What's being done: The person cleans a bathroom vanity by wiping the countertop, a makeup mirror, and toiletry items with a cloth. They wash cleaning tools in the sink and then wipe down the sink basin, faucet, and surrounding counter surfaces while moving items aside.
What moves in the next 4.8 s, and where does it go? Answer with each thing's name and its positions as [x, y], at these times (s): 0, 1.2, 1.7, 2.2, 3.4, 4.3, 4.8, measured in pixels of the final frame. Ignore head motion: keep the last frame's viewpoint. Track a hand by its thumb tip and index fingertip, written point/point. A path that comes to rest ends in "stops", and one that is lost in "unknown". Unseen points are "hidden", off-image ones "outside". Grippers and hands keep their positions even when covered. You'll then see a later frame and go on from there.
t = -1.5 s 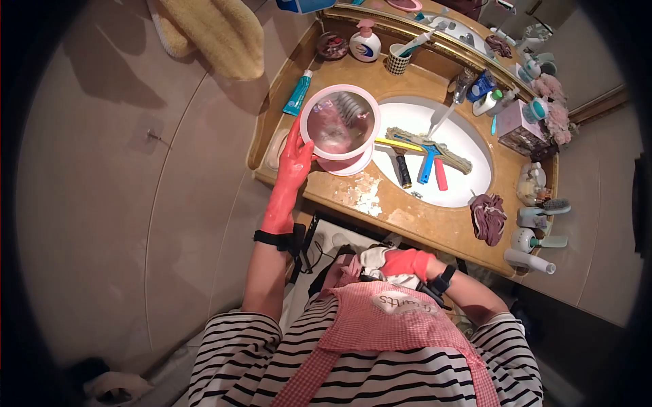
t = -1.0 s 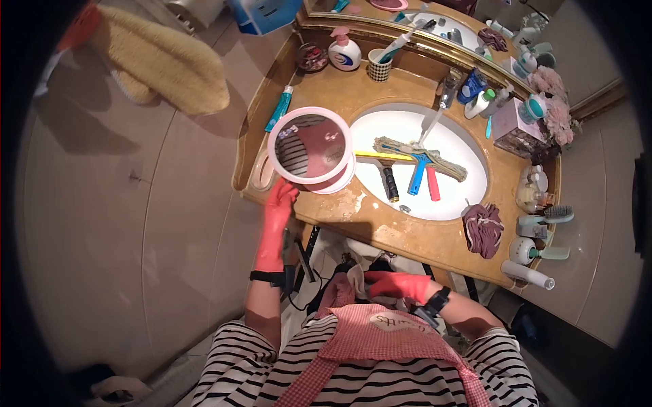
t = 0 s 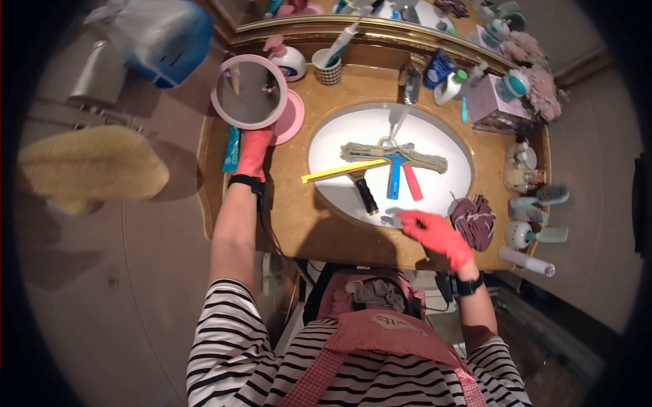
pink round makeup mirror: [256, 98] [261, 82] stops
blue-handled fluffy window washer: [395, 157] [387, 137] [399, 159] [402, 147] [401, 142] [411, 144] [403, 141]
left hand: [274, 110]/[271, 100] [325, 161]/[331, 155] [407, 139]/[414, 143] [350, 123]/[350, 129] [424, 130]/[419, 124] [432, 133]/[431, 125] [379, 152]/[377, 152]
right hand: [404, 227]/[401, 215] [396, 149]/[392, 144] [412, 162]/[412, 158] [396, 158]/[396, 162] [385, 164]/[392, 156] [389, 169]/[390, 167] [409, 152]/[413, 148]

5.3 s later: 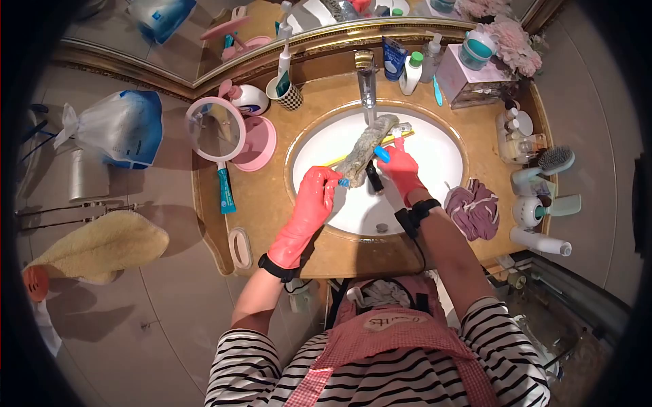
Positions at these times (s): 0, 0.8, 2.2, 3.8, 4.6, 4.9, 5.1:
blue-handled fluffy window washer: [367, 150] [359, 152] [372, 149] [390, 135] [393, 137] [382, 136] [389, 138]
left hand: [333, 176]/[334, 174] [323, 170]/[332, 170] [315, 182]/[315, 182] [378, 128]/[378, 131] [383, 124]/[384, 124] [392, 123]/[395, 122] [364, 131]/[357, 128]
right hand: [379, 159]/[385, 150] [364, 166]/[370, 163] [380, 171]/[380, 161] [380, 157]/[387, 145] [386, 153]/[388, 149] [373, 157]/[376, 150] [378, 155]/[382, 149]

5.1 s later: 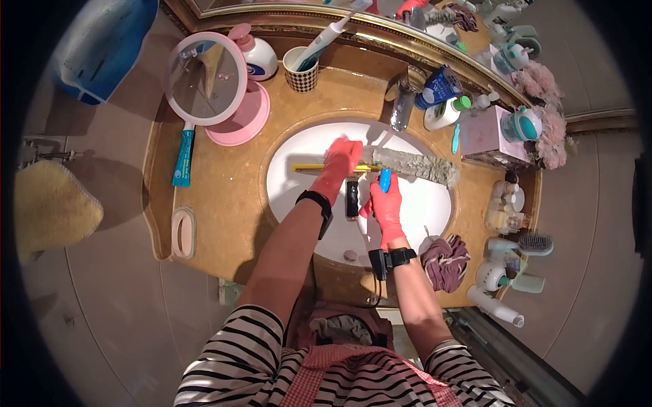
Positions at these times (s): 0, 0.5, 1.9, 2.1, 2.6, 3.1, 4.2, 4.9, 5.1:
blue-handled fluffy window washer: [389, 164] [383, 177] [345, 197] [338, 219] [388, 214] [422, 275] [393, 262] hidden hidden
yellow squeegee with black handle: [352, 178] [352, 178] [352, 178] [352, 178] [352, 178] [356, 163] hidden hidden hidden
white bucket with red label: hidden hidden hidden hidden [356, 312] [356, 312] [356, 312] [361, 312] [374, 302]
left hand: [363, 145]/[355, 138] [372, 138]/[383, 144] [357, 196]/[361, 203] [368, 194]/[374, 196] [337, 155]/[338, 165] [356, 180]/[353, 180] [375, 252]/[364, 233] [392, 255]/[380, 239] [389, 254]/[378, 239]
right hand: [375, 180]/[380, 174] [371, 186]/[381, 169] [365, 201]/[367, 204] [353, 227]/[356, 228] [376, 239]/[374, 237] [404, 281]/[412, 277] [366, 315]/[362, 312] [364, 303]/[359, 306] [371, 304]/[369, 306]

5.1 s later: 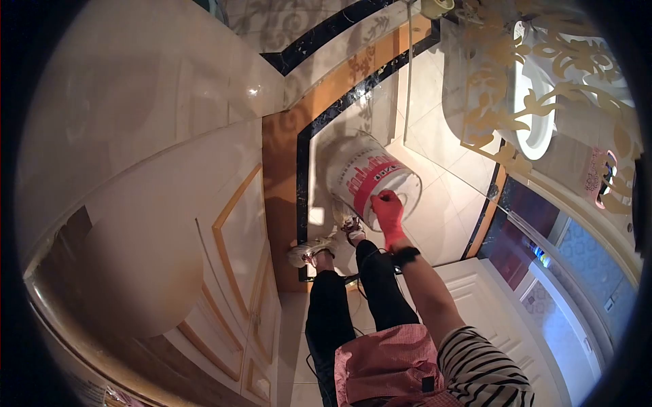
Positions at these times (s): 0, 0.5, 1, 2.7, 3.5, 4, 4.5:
blue-handled fluffy window washer: hidden hidden [192, 401] outside [337, 171] [326, 188] [326, 188]
yellow squeegee with black handle: hidden hidden hidden [167, 388] [165, 357] outside outside
white bucket with red label: [375, 183] [345, 177] [337, 167] stops
left hand: [189, 387]/[186, 377] [188, 388]/[185, 379] [194, 395]/[188, 387] [158, 374]/[174, 371] [174, 352]/[180, 347] outside outside
right hand: [375, 195]/[380, 196] [377, 186]/[393, 177] [357, 215]/[366, 202] outside [350, 193]/[352, 180] outside/[268, 398] outside

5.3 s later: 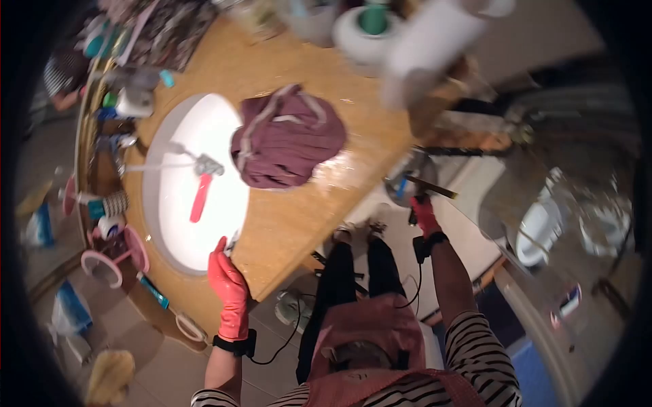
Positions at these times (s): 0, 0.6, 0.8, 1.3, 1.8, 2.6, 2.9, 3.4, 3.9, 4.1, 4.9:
purple cloth: [287, 137] [287, 137] [287, 137] [253, 244] [168, 279] [180, 285] [132, 313] [151, 315] [146, 307] [124, 289] hidden
beige oval scrub brush: [189, 327] [189, 327] [189, 327] [189, 327] [189, 336] [189, 343] [189, 339] [189, 331] [189, 324] [190, 322] [193, 316]
left hand: [221, 251]/[223, 239] [215, 255]/[214, 245] [221, 253]/[216, 244] [177, 326]/[160, 328] [187, 344]/[183, 339] [164, 311]/[154, 312] [162, 293]/[156, 295] [186, 318]/[175, 316] [199, 325]/[186, 325] [200, 325]/[186, 324] [202, 326]/[191, 322]
right hand: [410, 196]/[417, 190] [369, 226]/[369, 216] [257, 224]/[236, 196] [241, 278]/[228, 275] [171, 299]/[156, 290] [174, 297]/[165, 297] [121, 320]/[116, 308] [148, 321]/[144, 315] [141, 312]/[140, 306] [129, 302]/[126, 295] [117, 280]/[111, 274]

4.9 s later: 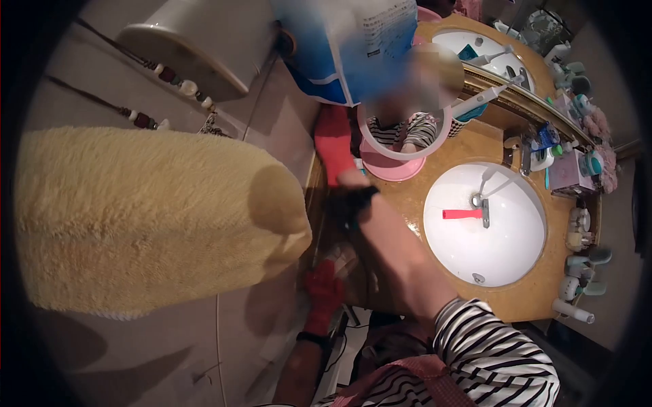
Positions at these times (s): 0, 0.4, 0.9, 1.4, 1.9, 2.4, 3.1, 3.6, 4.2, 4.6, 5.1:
purple cloth: hidden hidden [327, 209] [405, 225] [391, 224] [340, 178] [354, 190] [377, 280] [355, 255] [374, 299] [417, 293]
beige oval scrub brush: [339, 257] [339, 260] [339, 259] [340, 257] [351, 209] [346, 265] [331, 285] [343, 207] [340, 172] stops
teal toothpaste tube: [360, 207] [360, 207] [360, 207] [360, 207] hidden hidden [344, 285] [356, 214] [342, 199] stops
left hand: [339, 277]/[330, 260] [337, 279]/[329, 263] [334, 272]/[326, 255] [328, 268]/[310, 252] [359, 227]/[330, 202] [350, 282]/[321, 257] [343, 298]/[313, 279] [347, 229]/[325, 195] [330, 305]/[301, 293] [327, 346]/[307, 338] [333, 292]/[324, 278]
right hand: [322, 112]/[325, 97] [321, 101]/[322, 93] [308, 230]/[305, 216] [405, 242]/[408, 220] [388, 240]/[386, 220] [331, 150]/[339, 130] [334, 204]/[341, 179] [359, 303]/[345, 297] [338, 261]/[331, 251] [364, 309]/[357, 306] [414, 305]/[406, 294]

